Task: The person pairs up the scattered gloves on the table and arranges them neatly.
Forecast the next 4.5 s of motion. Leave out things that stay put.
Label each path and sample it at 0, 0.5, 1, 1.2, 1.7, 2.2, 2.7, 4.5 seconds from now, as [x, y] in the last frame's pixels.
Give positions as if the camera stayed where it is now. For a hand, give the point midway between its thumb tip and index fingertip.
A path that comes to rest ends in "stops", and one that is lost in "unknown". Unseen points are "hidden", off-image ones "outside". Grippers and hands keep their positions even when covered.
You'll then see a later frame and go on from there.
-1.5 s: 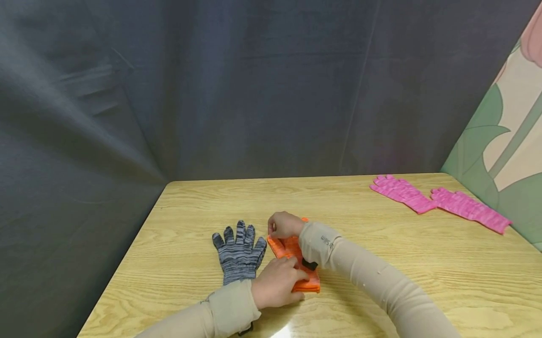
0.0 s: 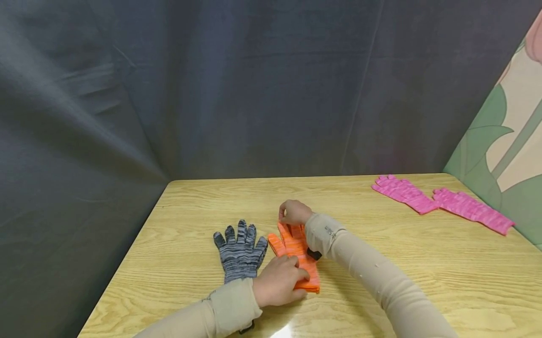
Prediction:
right hand: [286, 222] [289, 218] [306, 208] [319, 203] [353, 197] [370, 194] [388, 194] [429, 203]

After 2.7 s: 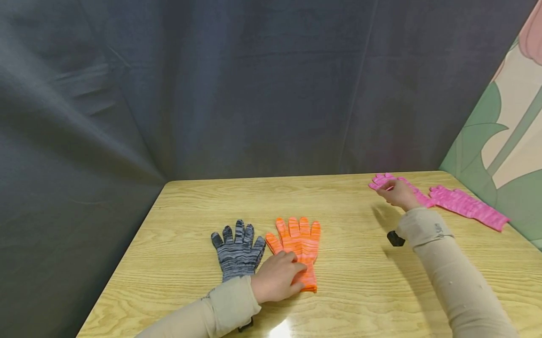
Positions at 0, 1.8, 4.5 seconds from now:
right hand: [385, 192] [425, 201] unknown

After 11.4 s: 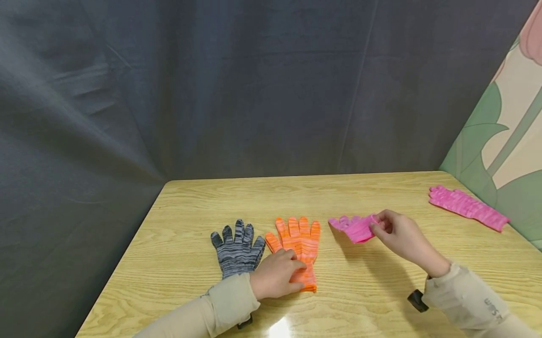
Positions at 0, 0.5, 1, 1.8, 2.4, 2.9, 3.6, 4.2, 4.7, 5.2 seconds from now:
pink knit glove: [356, 228] [353, 234] [350, 239] [351, 244] stops
right hand: [379, 226] [376, 234] [373, 241] [375, 255] [373, 263] [373, 267] stops

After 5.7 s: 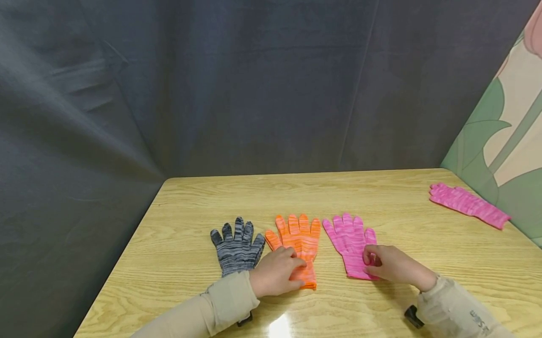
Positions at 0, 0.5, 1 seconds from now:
right hand: [372, 270] [376, 258] [405, 238]

